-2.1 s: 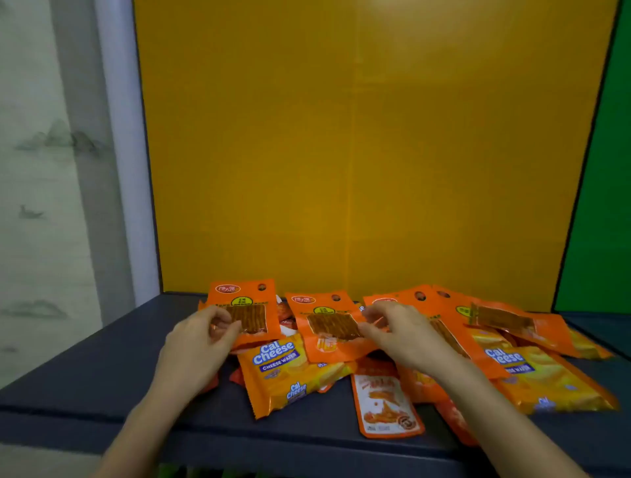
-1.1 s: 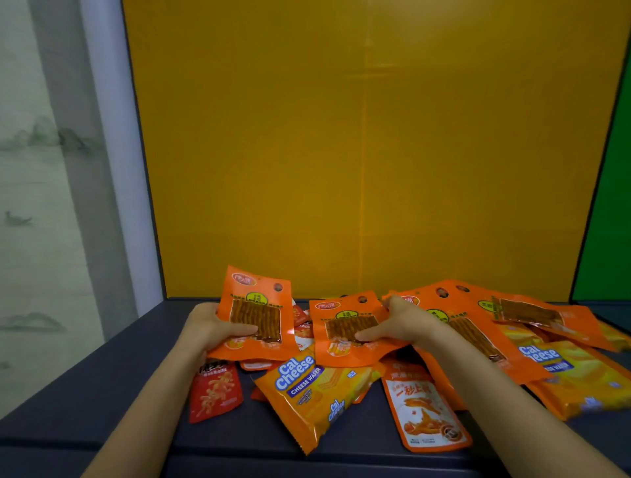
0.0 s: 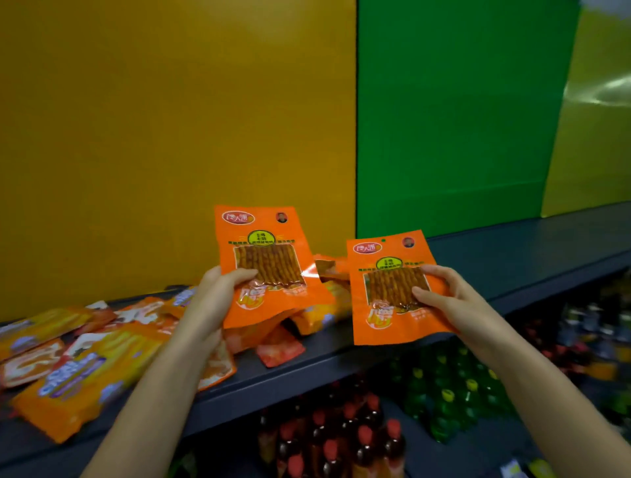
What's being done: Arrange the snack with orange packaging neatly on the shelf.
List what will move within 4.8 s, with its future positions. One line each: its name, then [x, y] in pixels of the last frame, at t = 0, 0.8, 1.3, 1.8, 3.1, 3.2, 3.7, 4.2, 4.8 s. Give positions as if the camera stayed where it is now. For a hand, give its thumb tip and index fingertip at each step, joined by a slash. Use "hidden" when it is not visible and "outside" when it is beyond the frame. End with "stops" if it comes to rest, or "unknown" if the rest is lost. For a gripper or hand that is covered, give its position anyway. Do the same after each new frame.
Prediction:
orange spicy strip pouch: [268, 266] [415, 253] [391, 254] [388, 242] [389, 248] stops
orange spicy strip pouch: [396, 288] [529, 266] [471, 249] [447, 265] [435, 274] stops
orange spicy strip pouch: [254, 333] [254, 333] [254, 333] [254, 333] [254, 333] [247, 298] [244, 303] [245, 273] [352, 226]
orange spicy strip pouch: [331, 268] [331, 268] [331, 268] [331, 268] [331, 268] [318, 265] [310, 266] [321, 256] [433, 206]
left hand: [256, 270]/[257, 263] [424, 254]/[420, 249] [403, 252]/[393, 255] [397, 247]/[381, 251] [267, 298]/[224, 317] [270, 297]/[219, 316] [266, 300]/[212, 303] [255, 277]/[243, 272] [349, 225]/[349, 218]
right hand: [411, 284]/[416, 263] [545, 262]/[542, 245] [485, 244]/[480, 232] [463, 257]/[455, 245] [343, 256]/[337, 246] [331, 257]/[327, 243] [312, 273]/[322, 252] [321, 247]/[329, 238] [441, 200]/[441, 199]

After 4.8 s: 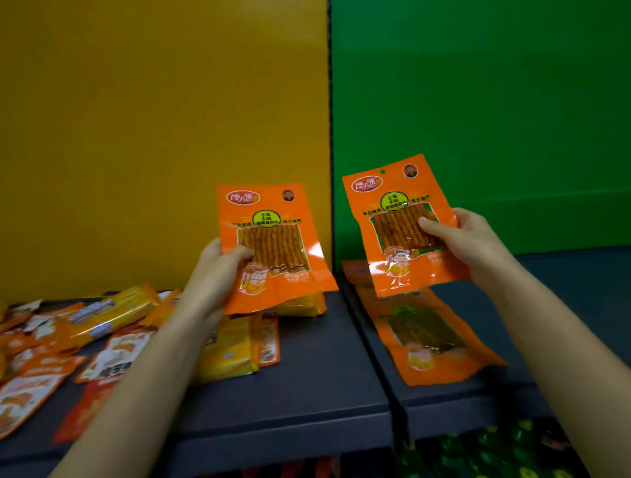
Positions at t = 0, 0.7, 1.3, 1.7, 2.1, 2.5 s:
orange spicy strip pouch: [272, 248] [460, 263] [457, 274] [472, 261] stops
orange spicy strip pouch: [404, 226] [573, 250] [552, 283] [548, 311] [550, 321] [600, 315]
left hand: [253, 249]/[256, 238] [466, 271]/[458, 265] [464, 277]/[446, 273] [457, 266]/[444, 262] [458, 280]/[443, 275] [378, 339]/[362, 338]
right hand: [417, 219]/[421, 216] [586, 241]/[579, 240] [562, 268]/[556, 270] [555, 297]/[550, 289] [563, 304]/[565, 297] [525, 293]/[500, 280]

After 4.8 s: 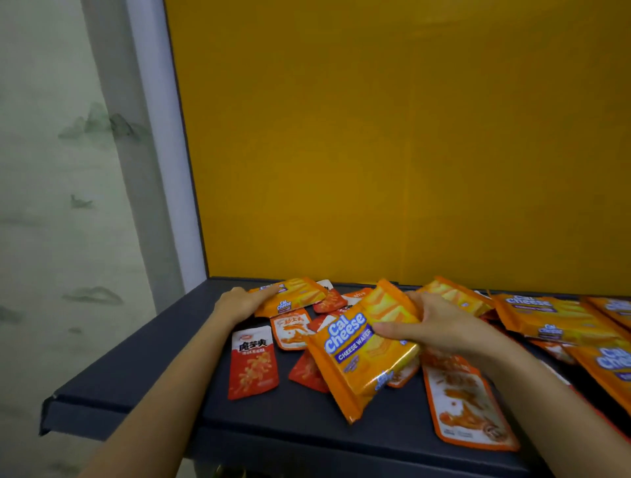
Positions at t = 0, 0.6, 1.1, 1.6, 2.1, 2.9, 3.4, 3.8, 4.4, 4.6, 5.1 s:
Cal Cheese wafer pack: [365, 347] [412, 307] [570, 312] outside hidden outside outside outside outside outside outside
Cal Cheese wafer pack: [289, 296] [288, 286] [340, 238] outside outside outside outside outside outside stops
left hand: [283, 283]/[250, 300] [290, 288]/[264, 272] [341, 232]/[333, 223] outside outside outside outside outside outside outside unknown
right hand: [374, 330]/[374, 317] [412, 297]/[420, 297] [591, 303]/[587, 306] outside unknown

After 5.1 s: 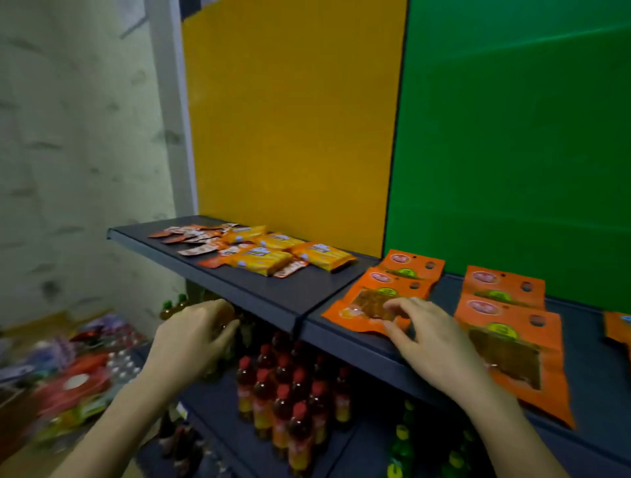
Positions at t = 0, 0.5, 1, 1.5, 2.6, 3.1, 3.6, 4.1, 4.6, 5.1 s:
Cal Cheese wafer pack: [260, 260] [260, 260] [260, 260] [256, 259] [260, 251] [258, 246] [331, 332] outside outside outside
Cal Cheese wafer pack: [244, 235] [244, 235] [244, 235] [244, 235] [254, 227] [260, 212] [333, 256] [538, 386] outside outside
left hand: [243, 317]/[232, 314] [129, 301]/[126, 298] [158, 261]/[157, 260] [205, 230]/[204, 231] [243, 222]/[242, 220] [241, 204]/[248, 202] [304, 243]/[308, 240] [485, 353]/[498, 346] outside outside
right hand: [381, 313]/[378, 297] [256, 287]/[264, 276] [248, 259]/[276, 260] [243, 254]/[288, 245] [247, 244]/[280, 242] [232, 236]/[285, 248] [306, 316]/[366, 334] outside outside outside

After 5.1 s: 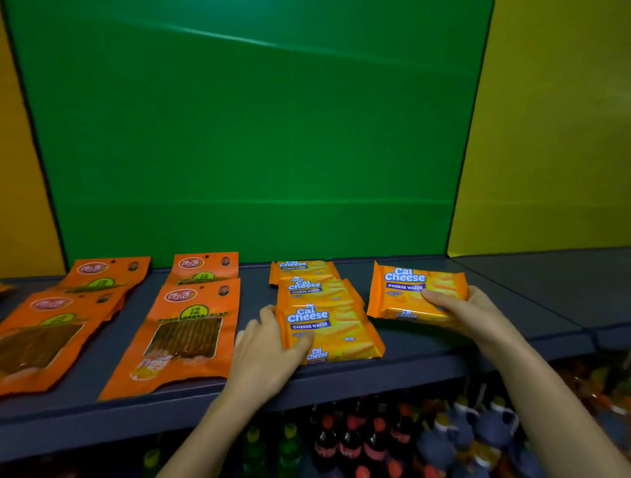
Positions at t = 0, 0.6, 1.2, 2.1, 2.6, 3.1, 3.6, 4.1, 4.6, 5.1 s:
Cal Cheese wafer pack: [417, 295] [392, 276] [381, 267] hidden hidden hidden hidden hidden hidden [383, 266]
Cal Cheese wafer pack: [329, 331] [315, 337] stops
left hand: [318, 326]/[281, 307] [315, 280]/[298, 269] [285, 283]/[269, 277] unknown
right hand: [419, 291]/[425, 288] [404, 266]/[410, 272] [396, 251]/[401, 244] outside outside outside outside outside outside outside

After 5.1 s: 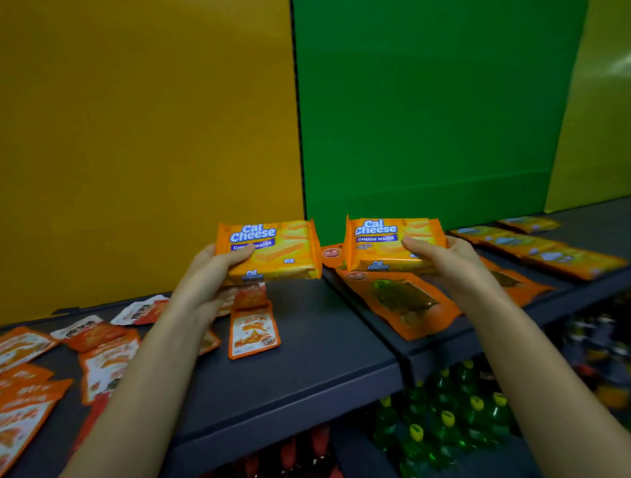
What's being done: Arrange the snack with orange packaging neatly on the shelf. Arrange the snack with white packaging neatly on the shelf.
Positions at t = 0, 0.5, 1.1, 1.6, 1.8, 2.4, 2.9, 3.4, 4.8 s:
Cal Cheese wafer pack: [268, 251] [510, 272] outside [606, 222] [596, 225] [585, 225] [581, 226] [622, 218] hidden
Cal Cheese wafer pack: [394, 244] outside outside outside outside outside [616, 243] outside hidden
left hand: [255, 243]/[248, 239] [494, 263]/[494, 255] outside/[627, 236] [614, 220]/[592, 217] [607, 223]/[582, 221] [576, 229]/[573, 229] [560, 229]/[552, 235] [620, 231]/[603, 232] outside
right hand: [401, 240]/[402, 240] outside outside outside outside outside/[630, 228] outside/[618, 234] outside/[609, 209] [441, 424]/[399, 407]

